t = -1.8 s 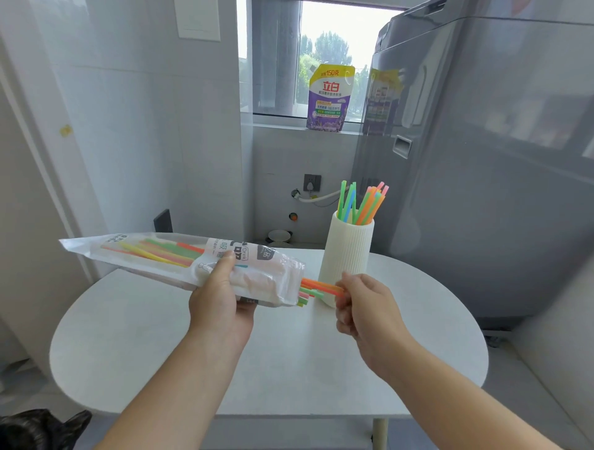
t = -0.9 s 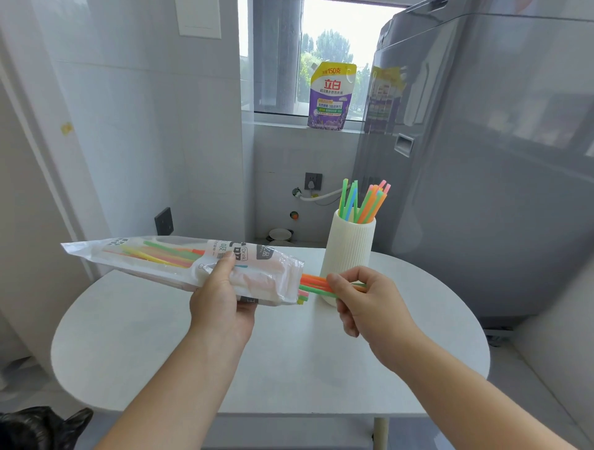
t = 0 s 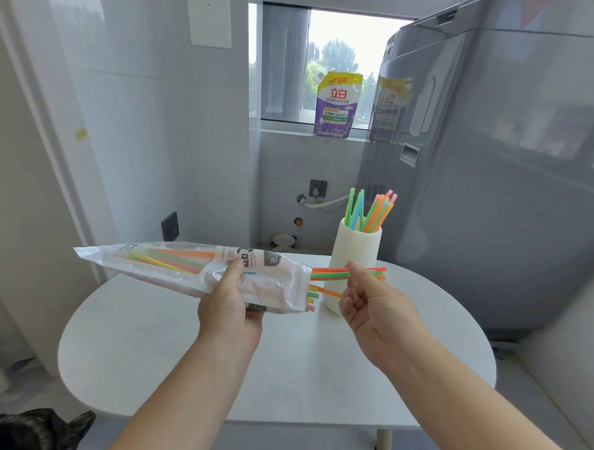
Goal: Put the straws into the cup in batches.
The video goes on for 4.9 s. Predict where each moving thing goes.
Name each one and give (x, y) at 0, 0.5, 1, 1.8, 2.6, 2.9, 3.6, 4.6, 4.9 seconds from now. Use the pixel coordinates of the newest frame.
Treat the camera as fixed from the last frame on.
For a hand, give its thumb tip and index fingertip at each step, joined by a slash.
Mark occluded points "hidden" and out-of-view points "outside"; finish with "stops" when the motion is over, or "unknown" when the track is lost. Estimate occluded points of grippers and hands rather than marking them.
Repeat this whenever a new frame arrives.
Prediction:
plastic straw bag: (204, 273) (212, 275) (199, 281) (199, 281) (212, 283) (215, 282) (217, 282) stops
bunch of red, orange and green straws: (320, 274) (325, 274) (363, 240) (441, 199) (441, 162) (436, 154) (420, 164) (374, 207) hidden
left hand: (249, 256)/(238, 251) (254, 258)/(246, 254) (239, 260)/(233, 256) (239, 263)/(229, 259) (249, 265)/(241, 259) (251, 266)/(243, 261) (253, 265)/(245, 259) stops
right hand: (344, 264)/(342, 269) (357, 262)/(351, 265) (404, 213)/(398, 218) (496, 164)/(493, 173) (483, 104)/(485, 122) (475, 95)/(480, 113) (446, 112)/(454, 126) (371, 178)/(384, 158) (375, 183)/(373, 183)

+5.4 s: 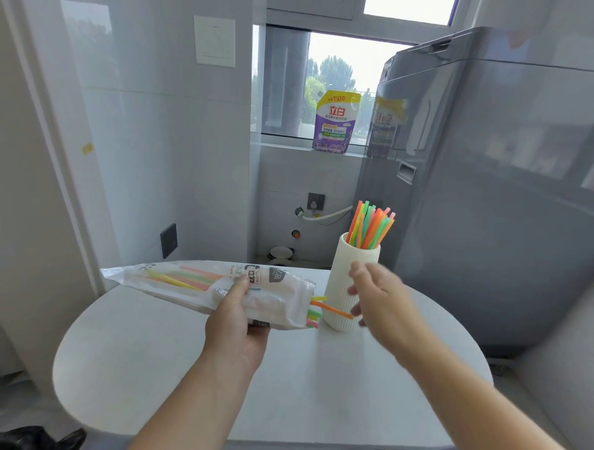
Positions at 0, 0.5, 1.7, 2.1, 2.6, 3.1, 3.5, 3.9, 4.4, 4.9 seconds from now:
plastic straw bag: (217, 291) (224, 265) (209, 294) (218, 296) (225, 293) (227, 293) (231, 292) (221, 294) (204, 296) (214, 296)
bunch of orange, pink and green straws: hidden (335, 328) (317, 306) (326, 300) (334, 296) (336, 294) (340, 290) (342, 283) (424, 224) (440, 200)
bunch of pink, yellow and green straws: hidden hidden (313, 326) (319, 331) (326, 330) (328, 329) (330, 328) (319, 317) (299, 305) (310, 314)
left hand: (255, 273)/(250, 268) (269, 267)/(255, 253) (249, 280)/(241, 272) (257, 283)/(250, 277) (264, 279)/(260, 275) (266, 279)/(263, 273) (269, 276)/(266, 271) (260, 278)/(257, 273) (244, 277)/(241, 272) (252, 279)/(246, 272)
right hand: (359, 261)/(348, 282) (332, 313)/(327, 327) (353, 300)/(346, 313) (355, 287)/(360, 301) (362, 280)/(352, 286) (362, 277)/(345, 284) (365, 270)/(350, 277) (379, 260)/(364, 272) (461, 189)/(447, 205) (469, 159)/(463, 177)

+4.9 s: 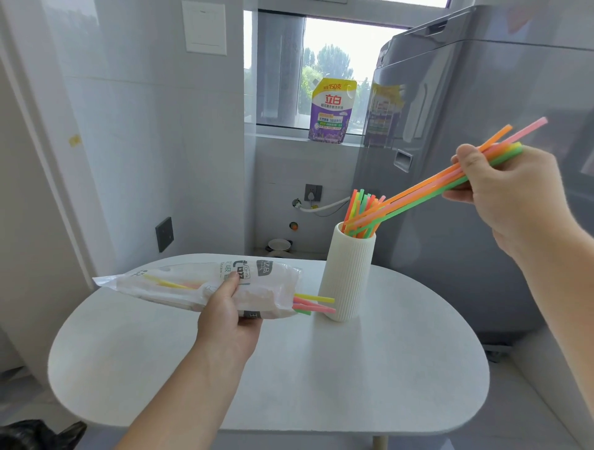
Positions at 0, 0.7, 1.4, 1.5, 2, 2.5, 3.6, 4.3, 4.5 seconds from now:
bunch of orange, pink and green straws: (434, 186) (365, 214) hidden hidden hidden hidden hidden hidden hidden
bunch of pink, yellow and green straws: (304, 303) (309, 308) (311, 308) (311, 308) (310, 300) (310, 293) (317, 297) (321, 295) (322, 294)
left hand: (245, 270)/(239, 263) (249, 272)/(245, 266) (251, 270)/(248, 263) (249, 268)/(246, 262) (246, 267)/(238, 264) (246, 268)/(239, 262) (252, 265)/(246, 259) (256, 267)/(252, 263) (257, 267)/(253, 262)
right hand: (463, 142)/(457, 161) (355, 190)/(367, 201) (364, 222)/(363, 247) (346, 258)/(341, 289) (324, 292)/(319, 304) (344, 294)/(343, 305) (338, 300)/(336, 301) (339, 301)/(341, 299) (341, 297)/(344, 294)

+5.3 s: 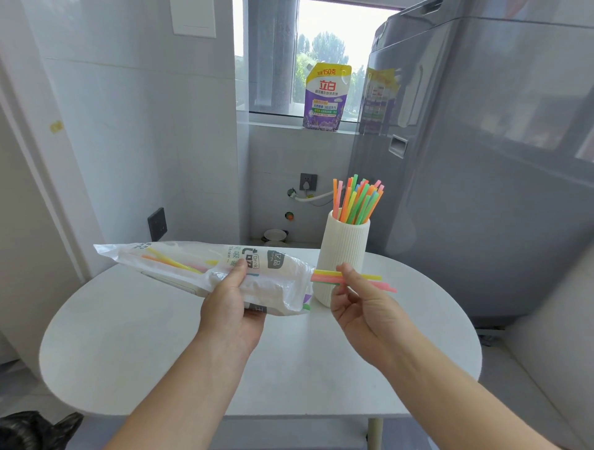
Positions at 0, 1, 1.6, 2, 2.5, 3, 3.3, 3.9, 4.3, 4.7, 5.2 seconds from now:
plastic straw bag: (212, 274) (193, 275) (209, 277) (210, 275) (213, 276) (212, 276) (214, 275) (212, 273) (215, 235) (206, 245) (200, 273)
bunch of pink, yellow and green straws: (322, 276) (404, 211) (425, 155) (421, 153) (390, 171) (363, 193) (354, 203) hidden hidden hidden hidden
bunch of thick purple and pink straws: (307, 299) (284, 283) (298, 293) (299, 295) (302, 297) (302, 297) (303, 297) (303, 298) (311, 305) (319, 312) (307, 290)
left hand: (252, 259)/(251, 251) (231, 255)/(228, 250) (246, 258)/(242, 253) (248, 259)/(243, 253) (250, 262)/(245, 255) (249, 259)/(244, 253) (251, 261)/(245, 255) (249, 257)/(246, 252) (265, 245)/(253, 231) (253, 248)/(238, 235) (242, 261)/(233, 257)
right hand: (337, 268)/(334, 267) (437, 180)/(424, 199) (440, 118)/(435, 144) (439, 109)/(440, 139) (402, 125)/(408, 152) (350, 167)/(375, 169) (359, 167)/(356, 151) (341, 206)/(337, 193) (331, 282)/(299, 285) (320, 296)/(307, 306) (318, 288)/(310, 284)

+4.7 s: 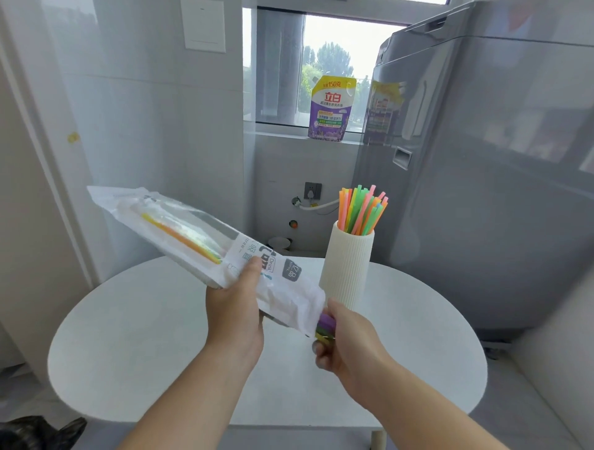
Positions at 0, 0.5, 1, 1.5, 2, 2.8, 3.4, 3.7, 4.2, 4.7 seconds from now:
plastic straw bag: (213, 254) (207, 282) (217, 288) (230, 292) (235, 292) (217, 287) (224, 286) (227, 285) stops
bunch of thick purple and pink straws: (324, 323) (312, 301) (321, 286) (330, 275) (334, 273) (413, 201) (375, 200) (367, 208) (365, 214) hidden
left hand: (259, 258)/(245, 245) (248, 271)/(240, 267) (254, 273)/(251, 267) (264, 277)/(261, 271) (268, 278)/(267, 275) (252, 273)/(249, 265) (259, 273)/(255, 266) (261, 273)/(257, 265) stops
right hand: (325, 306)/(311, 316) (323, 298)/(315, 294) (346, 272)/(343, 284) (356, 259)/(344, 256) (370, 243)/(356, 252) (454, 162)/(444, 180) (383, 160)/(384, 177) (368, 171)/(382, 194) (352, 189)/(359, 164) (353, 198)/(362, 174)

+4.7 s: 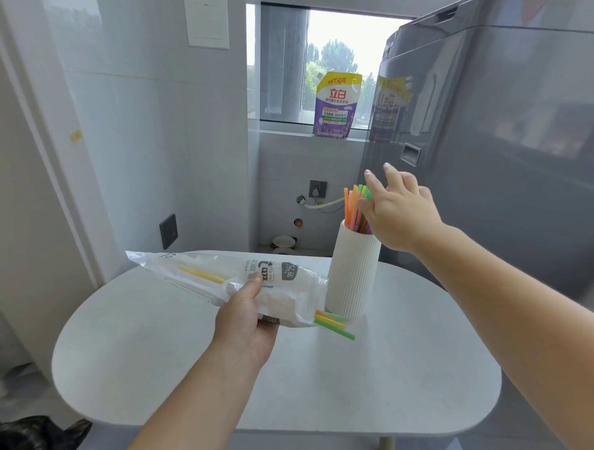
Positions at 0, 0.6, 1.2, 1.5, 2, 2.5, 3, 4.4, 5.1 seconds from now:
plastic straw bag: (234, 286) (222, 277) (203, 247) (204, 269) (211, 273) (233, 282) (232, 285) (224, 287) (227, 288)
bunch of yellow, green and orange straws: (323, 319) (322, 315) (322, 330) (315, 312) (324, 291) (343, 283) (344, 275) (434, 149) (417, 156)
left hand: (269, 273)/(264, 266) (262, 264)/(256, 259) (257, 252)/(243, 237) (250, 263)/(240, 255) (255, 267)/(247, 260) (271, 274)/(265, 266) (269, 276)/(266, 269) (260, 275)/(255, 268) (261, 274)/(254, 266)
right hand: (361, 196)/(369, 171) (361, 258)/(342, 278) (316, 312)/(317, 325) (322, 296)/(319, 313) (352, 286)/(354, 291) (365, 265)/(355, 272) (361, 258)/(349, 269) (443, 113)/(443, 130) (424, 118)/(427, 134)

